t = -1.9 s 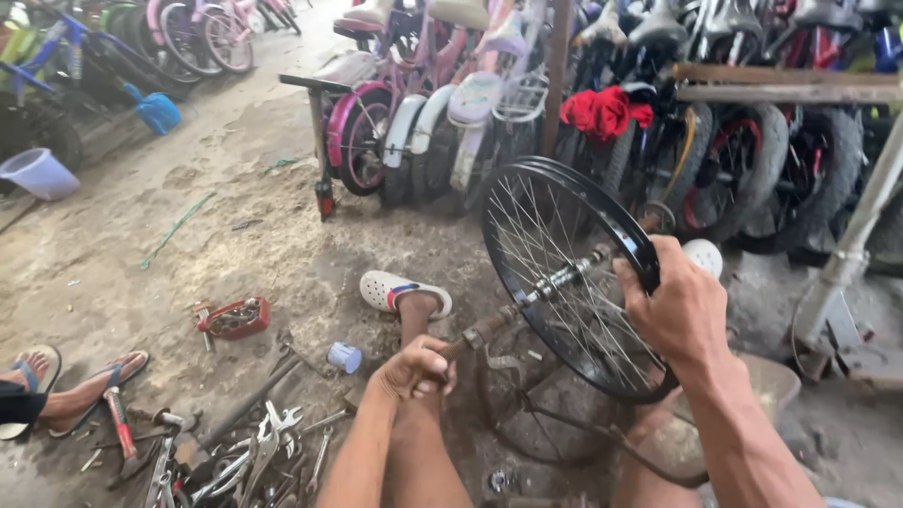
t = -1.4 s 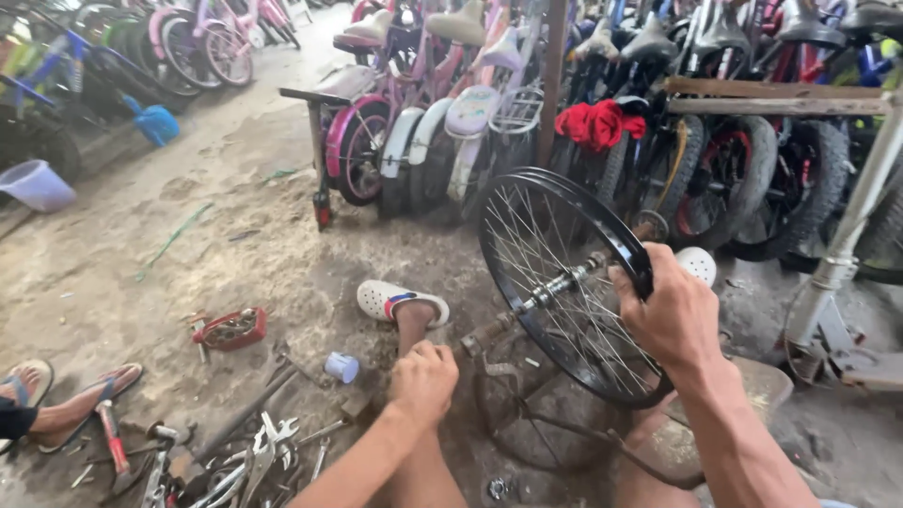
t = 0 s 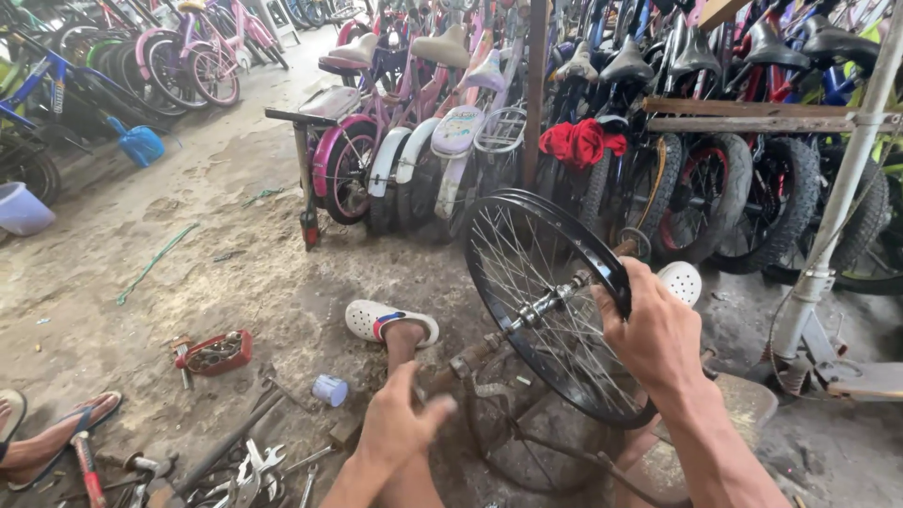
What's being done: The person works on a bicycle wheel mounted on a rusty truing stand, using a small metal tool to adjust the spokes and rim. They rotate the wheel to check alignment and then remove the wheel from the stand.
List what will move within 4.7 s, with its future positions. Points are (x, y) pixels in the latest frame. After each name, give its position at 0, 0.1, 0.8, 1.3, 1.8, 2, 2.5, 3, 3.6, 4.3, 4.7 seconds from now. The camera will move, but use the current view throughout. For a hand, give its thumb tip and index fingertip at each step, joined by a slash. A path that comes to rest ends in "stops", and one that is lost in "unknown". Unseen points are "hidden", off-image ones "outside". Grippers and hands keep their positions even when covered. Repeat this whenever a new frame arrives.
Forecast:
left hand: (451, 403)/(420, 365) (449, 413)/(424, 364) (441, 401)/(409, 360) (422, 387)/(407, 369) (433, 417)/(407, 373) (413, 386)/(401, 369) (431, 416)/(404, 371) (434, 417)/(402, 372) (431, 403)/(405, 368) (392, 399)/(408, 401) (410, 404)/(394, 376)
right hand: (597, 283)/(619, 259) (596, 283)/(617, 257) (595, 288)/(625, 264) (588, 289)/(616, 266) (586, 290)/(612, 269) (585, 292)/(612, 268) stops

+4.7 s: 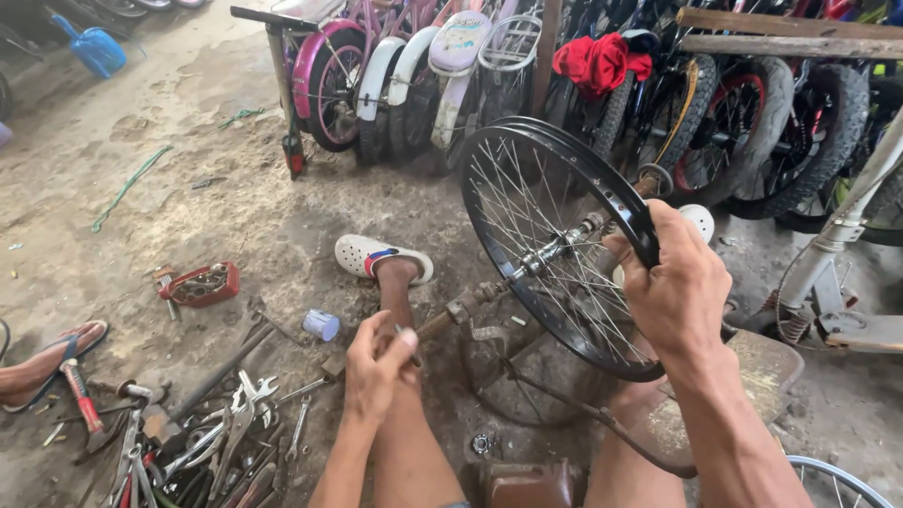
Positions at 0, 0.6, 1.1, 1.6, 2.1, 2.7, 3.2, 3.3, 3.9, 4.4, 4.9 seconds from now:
black spoked bicycle wheel: (564, 248) (565, 249) (566, 246) (582, 247) (583, 253) (584, 256) (580, 256) (581, 255) (586, 258) stops
rusty truing stand: (539, 353) (533, 351) (530, 346) (546, 348) (554, 347) (553, 348) (553, 345) (555, 345) (555, 348) (560, 354) (563, 355)
left hand: (412, 345)/(395, 316) (432, 368)/(399, 315) (447, 351)/(417, 303) (540, 282)/(519, 281) (533, 275)/(516, 280) (534, 273)/(516, 279) (530, 275)/(513, 281) (531, 274)/(514, 282) (534, 275)/(515, 275) (584, 284)/(516, 234) (552, 269)/(515, 249)
right hand: (612, 241)/(639, 208) (579, 207)/(598, 161) (594, 224)/(618, 184) (611, 214)/(619, 182) (651, 163)/(671, 180) (628, 145)/(658, 172) (632, 159)/(627, 193) (635, 154)/(629, 187) (628, 171)/(642, 196) (639, 179)/(646, 202) (646, 171)/(640, 198)

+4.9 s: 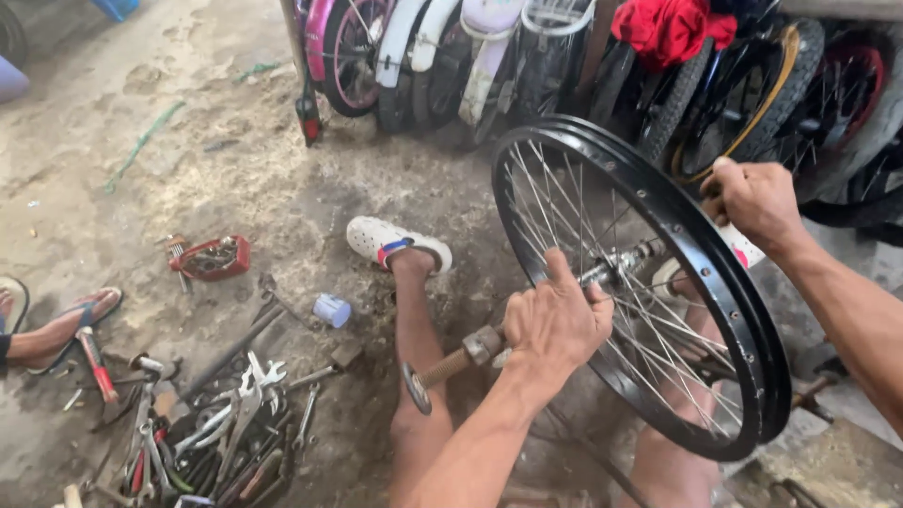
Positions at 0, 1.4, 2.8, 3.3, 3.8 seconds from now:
black spoked bicycle wheel: (639, 286) (646, 287) (646, 278) (646, 281) (651, 265)
rusty truing stand: (595, 384) (602, 387) (610, 373) (616, 378) (613, 363)
right hand: (717, 165)/(705, 198) (707, 170)/(715, 204) (735, 165)/(718, 193) (699, 190)/(718, 205) (651, 246)/(637, 214)

